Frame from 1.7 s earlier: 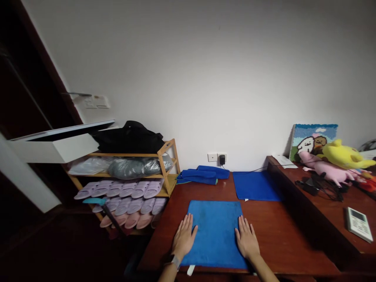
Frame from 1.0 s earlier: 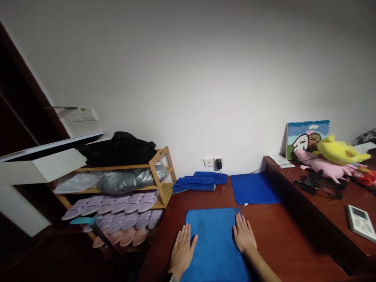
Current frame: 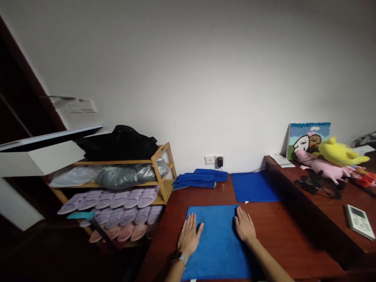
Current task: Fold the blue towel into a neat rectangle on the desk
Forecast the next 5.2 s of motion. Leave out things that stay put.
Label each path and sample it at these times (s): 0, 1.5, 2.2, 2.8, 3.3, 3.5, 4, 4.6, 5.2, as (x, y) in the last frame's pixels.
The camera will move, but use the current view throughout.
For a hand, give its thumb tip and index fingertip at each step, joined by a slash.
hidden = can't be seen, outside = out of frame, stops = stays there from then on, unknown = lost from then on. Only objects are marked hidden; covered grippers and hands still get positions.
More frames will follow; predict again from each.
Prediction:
left hand: (202, 225)/(195, 214) (201, 211)/(196, 204) (231, 218)/(228, 205) (200, 212)/(195, 202) (237, 224)/(234, 211) (217, 221)/(213, 210) (203, 221)/(196, 211) (209, 219)/(203, 207) (207, 238)/(201, 224)
right hand: (235, 216)/(237, 208) (234, 215)/(237, 206) (235, 217)/(235, 207) (234, 215)/(237, 206) (234, 218)/(235, 208) (234, 216)/(237, 206) (235, 215)/(237, 206) (237, 225)/(239, 214) (237, 227)/(240, 215)

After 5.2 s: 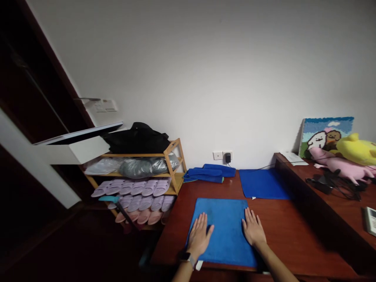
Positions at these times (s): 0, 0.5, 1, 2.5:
left hand: (213, 227)/(208, 214) (205, 229)/(200, 216) (217, 229)/(213, 213) (206, 250)/(207, 230)
right hand: (243, 220)/(246, 210) (243, 227)/(246, 215) (244, 233)/(247, 221) (245, 252)/(247, 236)

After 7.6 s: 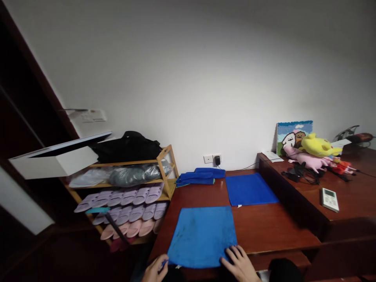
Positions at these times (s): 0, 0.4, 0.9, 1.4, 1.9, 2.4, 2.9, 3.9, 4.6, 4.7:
light blue square towel: (204, 235) (203, 237) (204, 236) (208, 236) (244, 242) (245, 177) (247, 185) (251, 187) stops
right hand: (229, 266)/(221, 260) (235, 262)/(224, 255) (239, 262)/(229, 254) (247, 228)/(243, 224) (296, 219)/(291, 218) (272, 158)/(270, 159) (274, 189)/(269, 189) (253, 200)/(254, 193) (246, 199)/(245, 192) (241, 192)/(242, 187)

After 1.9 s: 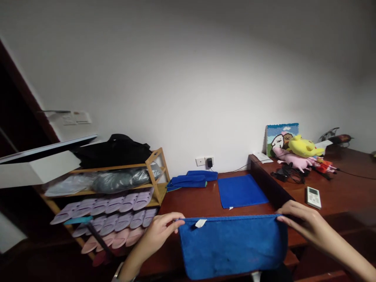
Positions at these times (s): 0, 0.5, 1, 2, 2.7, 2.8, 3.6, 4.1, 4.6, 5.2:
light blue square towel: (233, 246) (237, 179) (239, 188) (243, 188) stops
large royal blue towel: (188, 182) (188, 182) (188, 182) (188, 182) (188, 182) (188, 182) (189, 183) (201, 234) (201, 239) (198, 241)
left hand: (184, 220)/(185, 222) (214, 163)/(213, 166) (223, 194)/(224, 197) (175, 217)/(175, 211) (171, 220)/(171, 213) (170, 220)/(171, 213) (169, 221)/(171, 213) (188, 230)/(191, 231) (203, 250)/(202, 247) (192, 251)/(192, 255)
right hand: (280, 219)/(276, 218) (261, 160)/(259, 161) (265, 191)/(260, 190) (245, 202)/(246, 195) (238, 202)/(238, 194) (233, 195)/(234, 190) (198, 188)/(196, 182) (208, 265)/(201, 261) (207, 263)/(209, 261) (197, 271)/(196, 267)

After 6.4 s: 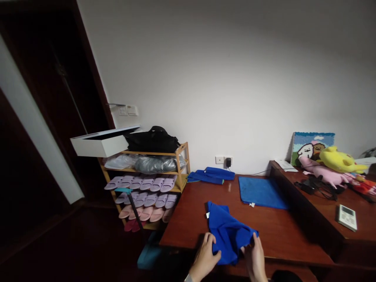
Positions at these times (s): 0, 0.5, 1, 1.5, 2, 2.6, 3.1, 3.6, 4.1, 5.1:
light blue square towel: (261, 192) (261, 192) (261, 192) (261, 192) (261, 192) (261, 192) (261, 192) (261, 192) (261, 192) (257, 186)
large royal blue towel: (230, 233) (236, 236) (243, 230) (271, 212) (290, 215) (226, 217) (220, 218) (227, 226) (230, 227) (229, 222)
left hand: (218, 251)/(218, 242) (220, 237)/(220, 224) (218, 198)/(219, 200) (255, 179)/(245, 186) (288, 159)/(279, 166) (183, 117)/(180, 123) (150, 181)/(147, 184) unknown
right hand: (253, 232)/(248, 232) (257, 219)/(254, 217) (271, 197)/(268, 197) (310, 161)/(304, 157) (282, 156)/(278, 145) (274, 273)/(277, 264) (335, 245)/(340, 245) (300, 201)/(299, 201) (266, 217)/(266, 212) (257, 191)/(259, 188)

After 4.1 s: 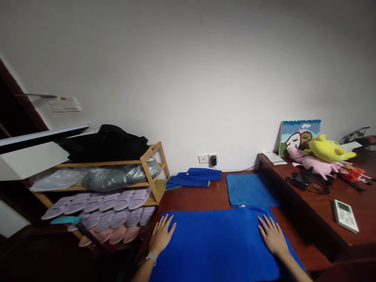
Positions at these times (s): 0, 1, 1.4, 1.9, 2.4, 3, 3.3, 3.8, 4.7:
right hand: (259, 225)/(258, 216) (247, 192)/(248, 187) (248, 219)/(249, 208) (257, 216)/(259, 206) (260, 212)/(260, 205) (207, 219)/(209, 208) (256, 212)/(258, 204) (259, 209)/(260, 202) (264, 214)/(265, 205)

